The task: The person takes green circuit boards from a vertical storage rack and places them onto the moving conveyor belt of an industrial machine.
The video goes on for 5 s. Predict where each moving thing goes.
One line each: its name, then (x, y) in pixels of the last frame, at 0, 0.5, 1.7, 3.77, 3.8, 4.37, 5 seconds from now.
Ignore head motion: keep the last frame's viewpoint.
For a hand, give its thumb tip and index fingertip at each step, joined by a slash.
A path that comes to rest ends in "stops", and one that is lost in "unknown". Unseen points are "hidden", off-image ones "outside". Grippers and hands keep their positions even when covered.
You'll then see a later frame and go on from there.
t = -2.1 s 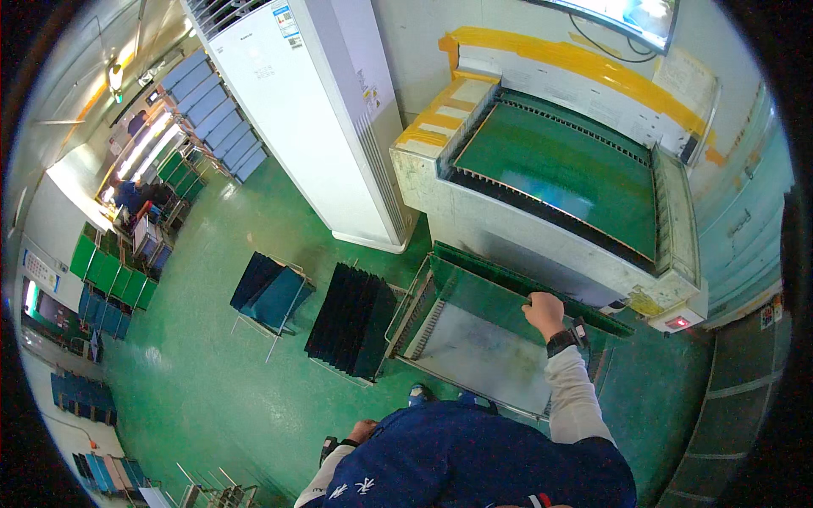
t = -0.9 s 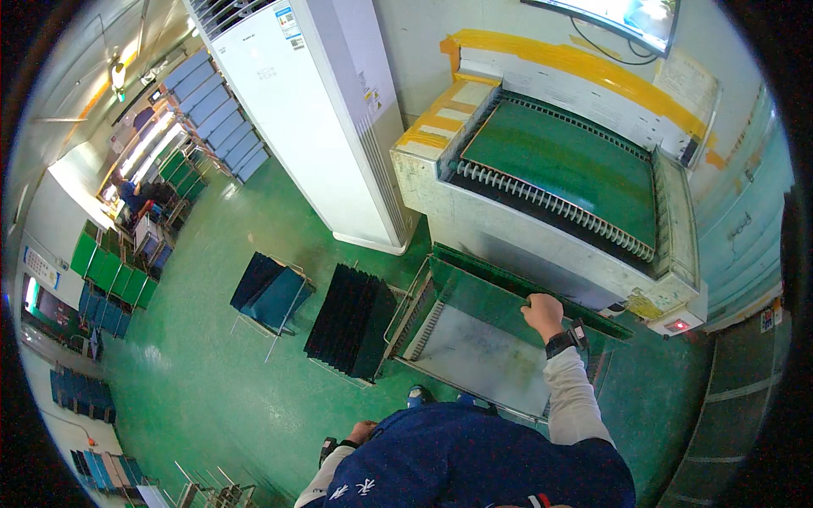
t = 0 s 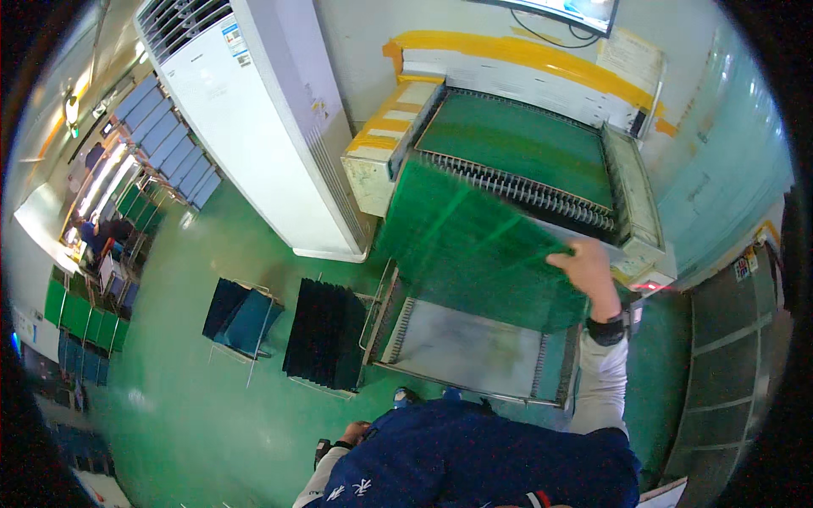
green circuit board: (480, 248) (510, 209) (509, 223) (514, 198) stops
right hand: (557, 260)/(562, 252) (546, 301)/(545, 290) (511, 290)/(503, 292) (516, 263)/(508, 265) (516, 262)/(509, 264) (519, 255)/(512, 259) (519, 248)/(512, 252)

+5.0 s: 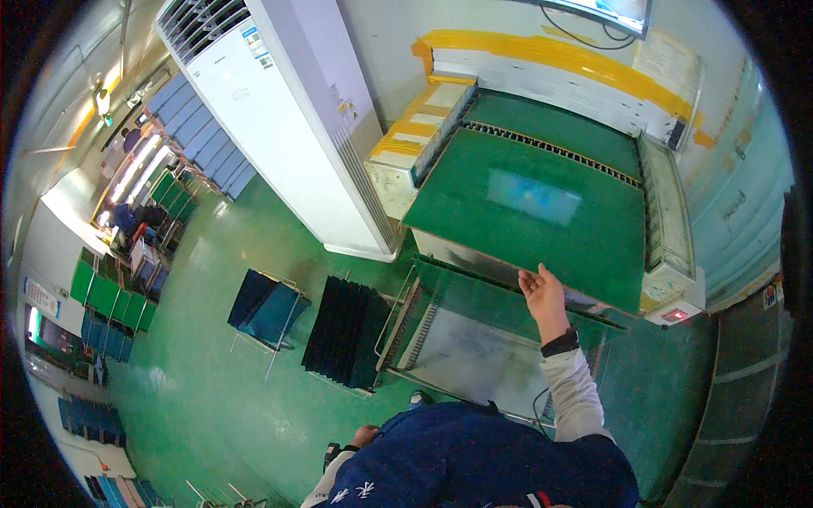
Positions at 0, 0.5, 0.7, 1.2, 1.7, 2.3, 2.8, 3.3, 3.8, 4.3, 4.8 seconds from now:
green circuit board: (535, 212) (537, 209) (539, 208) (535, 201) (525, 191) stops
right hand: (543, 266)/(535, 269) (544, 259)/(537, 261) (544, 257)/(537, 258) (545, 252)/(540, 254) (541, 258)/(531, 259) (517, 307)/(519, 296) (514, 313)/(522, 311) (514, 312)/(521, 310) (515, 312)/(521, 306) (517, 311)/(522, 304) (529, 300)/(539, 294)

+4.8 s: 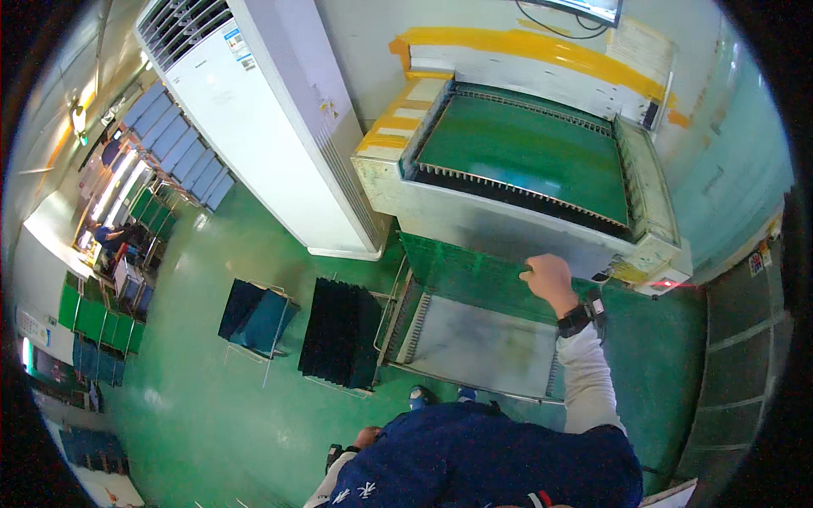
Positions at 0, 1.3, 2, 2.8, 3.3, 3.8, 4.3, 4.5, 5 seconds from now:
green circuit board: (484, 279) (517, 256) (514, 246) (515, 235) (516, 230) (517, 225) (519, 220) (519, 218) (519, 212)
right hand: (522, 278)/(531, 272) (532, 330)/(533, 325) (513, 317)/(508, 321) (518, 302)/(507, 304) (522, 294)/(513, 297) (523, 290)/(514, 294) (524, 281)/(517, 286) (526, 278)/(519, 283) (527, 270)/(519, 274)

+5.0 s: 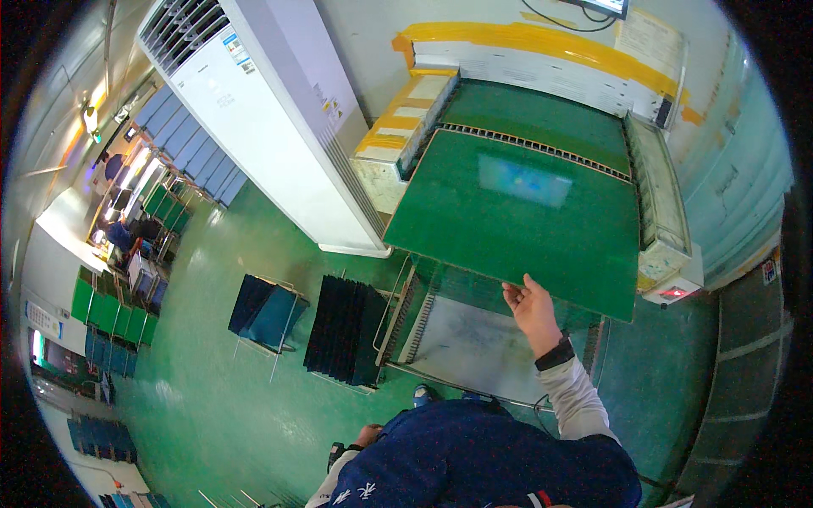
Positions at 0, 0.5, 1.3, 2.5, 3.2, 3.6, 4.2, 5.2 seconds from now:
green circuit board: (521, 216) (522, 210) (525, 202) (526, 190) (527, 184) (521, 168) stops
right hand: (528, 277)/(520, 280) (530, 269)/(522, 273) (533, 258)/(527, 262) (535, 242)/(529, 247) (539, 236)/(532, 239) (528, 242)/(517, 244) (506, 291)/(514, 287) (506, 288)/(512, 284)

